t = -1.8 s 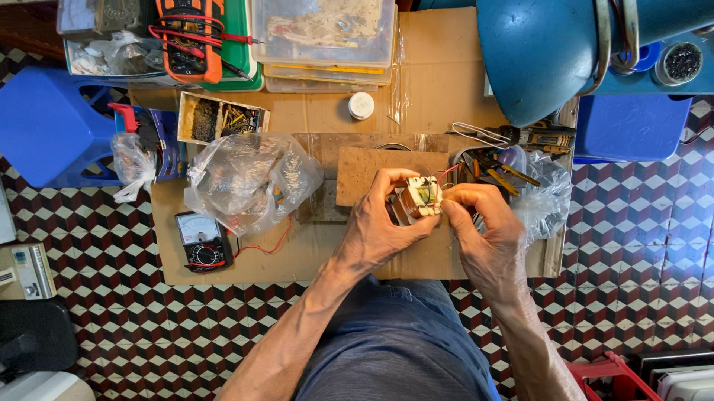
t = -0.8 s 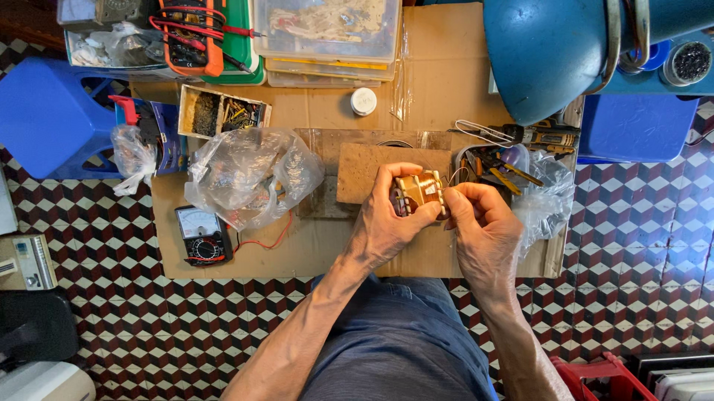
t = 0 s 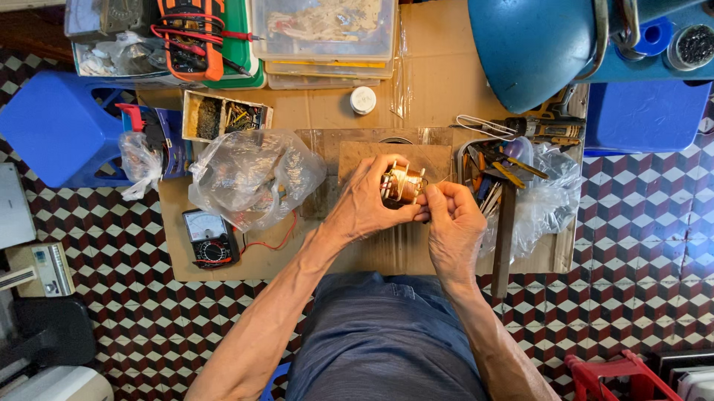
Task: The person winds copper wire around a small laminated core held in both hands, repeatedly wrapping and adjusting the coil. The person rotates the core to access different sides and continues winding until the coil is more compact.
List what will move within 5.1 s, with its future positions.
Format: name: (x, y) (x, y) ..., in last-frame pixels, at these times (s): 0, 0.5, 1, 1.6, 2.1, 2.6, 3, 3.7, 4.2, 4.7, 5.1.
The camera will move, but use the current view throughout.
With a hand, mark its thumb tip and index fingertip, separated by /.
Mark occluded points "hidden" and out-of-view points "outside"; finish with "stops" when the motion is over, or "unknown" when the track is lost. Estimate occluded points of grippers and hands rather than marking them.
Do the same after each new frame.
small transformer bobbin with copper coil: (405, 186) (397, 186) (403, 178) stops
left hand: (415, 208)/(403, 160) (401, 213)/(394, 154) (406, 196)/(397, 179) (407, 190)/(400, 181) (409, 187)/(399, 183) (410, 191)/(401, 184) (411, 193)/(405, 185) (407, 195)/(406, 183) (408, 196)/(403, 189) stops
right hand: (432, 188)/(430, 188) (419, 196)/(416, 194) (421, 189)/(419, 186) (429, 183)/(432, 181) (430, 187)/(425, 187) (420, 191)/(419, 185) (416, 194)/(418, 185) (420, 223)/(414, 192) (429, 204)/(425, 195) (421, 203)/(419, 191) (423, 195)/(432, 177)

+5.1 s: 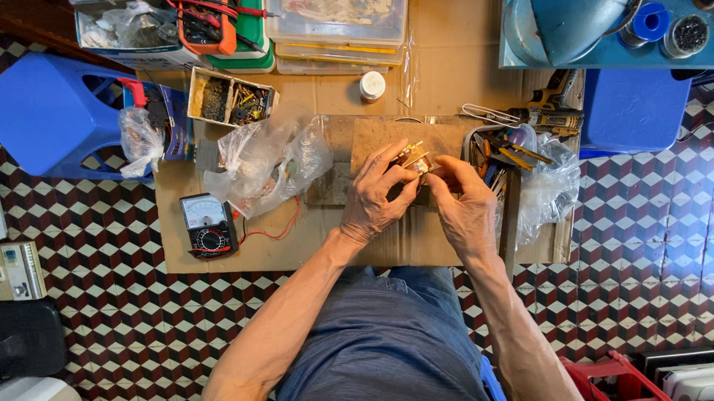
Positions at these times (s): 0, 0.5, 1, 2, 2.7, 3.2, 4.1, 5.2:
right hand: (431, 178)/(439, 161) (429, 176)/(433, 162) (431, 176)/(436, 164) (429, 176)/(433, 165) (428, 174)/(435, 164) (427, 174)/(433, 167) (429, 180)/(438, 165) (420, 178)/(424, 168)

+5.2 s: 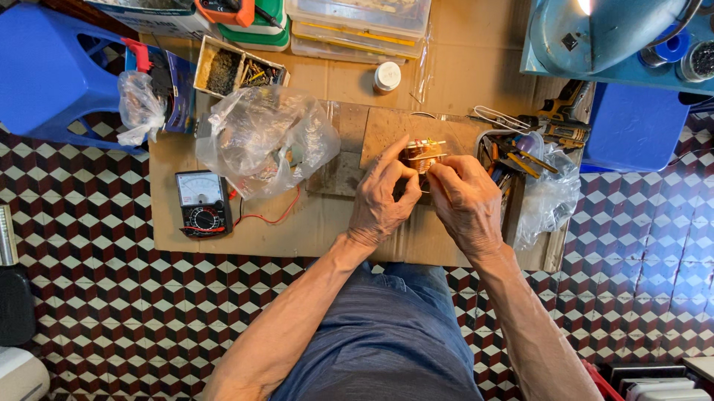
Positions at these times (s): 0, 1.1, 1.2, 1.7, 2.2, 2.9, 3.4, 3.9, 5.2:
small transformer bobbin with copper coil: (424, 155) (423, 155) (424, 154) (423, 156) (422, 155) (421, 156) (422, 155) (430, 146) (476, 110)
left hand: (415, 177)/(409, 174) (425, 184)/(418, 184) (426, 185)/(419, 184) (421, 180)/(416, 181) (414, 185)/(414, 177) (418, 185)/(416, 146) (420, 170)/(422, 127) (432, 151)/(423, 122) (490, 130)/(466, 83)
right hand: (429, 177)/(435, 167) (431, 174)/(437, 164) (430, 173)/(438, 165) (442, 178)/(448, 178) (420, 187)/(422, 183) (423, 196)/(424, 189) (419, 198)/(422, 191) (453, 183)/(451, 182) (495, 136)/(489, 107)

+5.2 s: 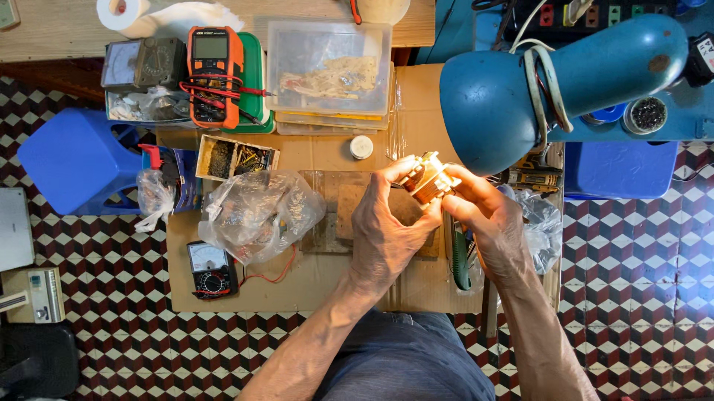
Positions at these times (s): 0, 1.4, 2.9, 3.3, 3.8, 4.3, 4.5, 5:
small transformer bobbin with copper coil: (428, 179) (425, 183) (416, 191) (411, 194) (410, 194) (394, 178) (389, 174) (398, 183)
left hand: (439, 200)/(409, 164) (436, 204)/(405, 168) (418, 198)/(398, 183) (413, 201)/(407, 174) (410, 200)/(406, 172) (401, 183)/(382, 155) (396, 181)/(376, 153) (403, 189)/(382, 162)
right hand: (451, 200)/(449, 169) (447, 201)/(445, 170) (436, 204)/(430, 180) (432, 203)/(426, 183) (432, 203)/(428, 178) (437, 222)/(433, 213) (441, 237)/(445, 221) (427, 202)/(427, 188)

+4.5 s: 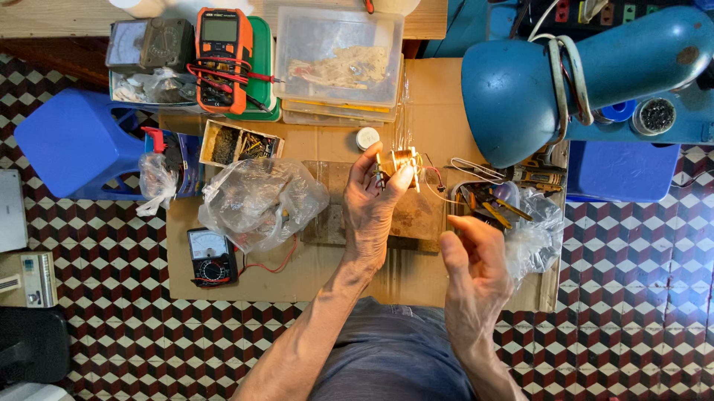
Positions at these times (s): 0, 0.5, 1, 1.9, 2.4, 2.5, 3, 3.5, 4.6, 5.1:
small transformer bobbin with copper coil: (397, 168) (406, 177) (410, 182) (414, 190) stops
left hand: (405, 175)/(385, 147) (411, 184)/(390, 156) (415, 190)/(397, 162) (404, 189)/(412, 177) (400, 192)/(414, 187) (400, 193)/(413, 188) (404, 191)/(415, 184) (405, 193)/(411, 183) (419, 201)/(407, 173) (425, 202)/(409, 172)
right hand: (448, 233)/(452, 218) (435, 198)/(436, 184) (435, 197)/(433, 190) (431, 202)/(437, 196) (428, 202)/(437, 200) (427, 202)/(435, 198) (434, 203)/(437, 185) (432, 210)/(434, 189) (444, 202)/(433, 201) (445, 201)/(434, 202)

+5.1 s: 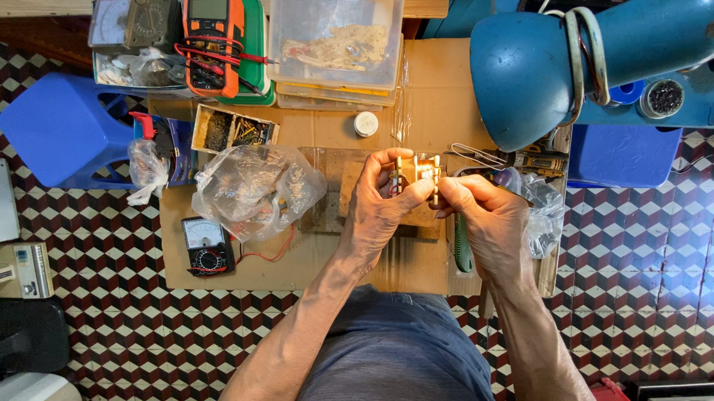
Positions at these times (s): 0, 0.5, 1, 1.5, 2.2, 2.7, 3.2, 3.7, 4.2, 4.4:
small transformer bobbin with copper coil: (417, 177) (419, 178) (419, 180) (408, 184) (406, 185) (404, 185) (406, 187) stops
left hand: (426, 187)/(410, 156) (427, 189)/(410, 157) (428, 191)/(413, 156) (402, 193)/(407, 160) (403, 199)/(405, 165) (408, 201)/(403, 167) (411, 201)/(405, 169) (415, 204)/(408, 171) stops
right hand: (447, 186)/(436, 187) (447, 187)/(436, 188) (447, 191)/(438, 192) (426, 199)/(425, 191) (426, 204)/(423, 199) (432, 204)/(429, 189) (431, 205)/(428, 194) (434, 208)/(427, 196) stops

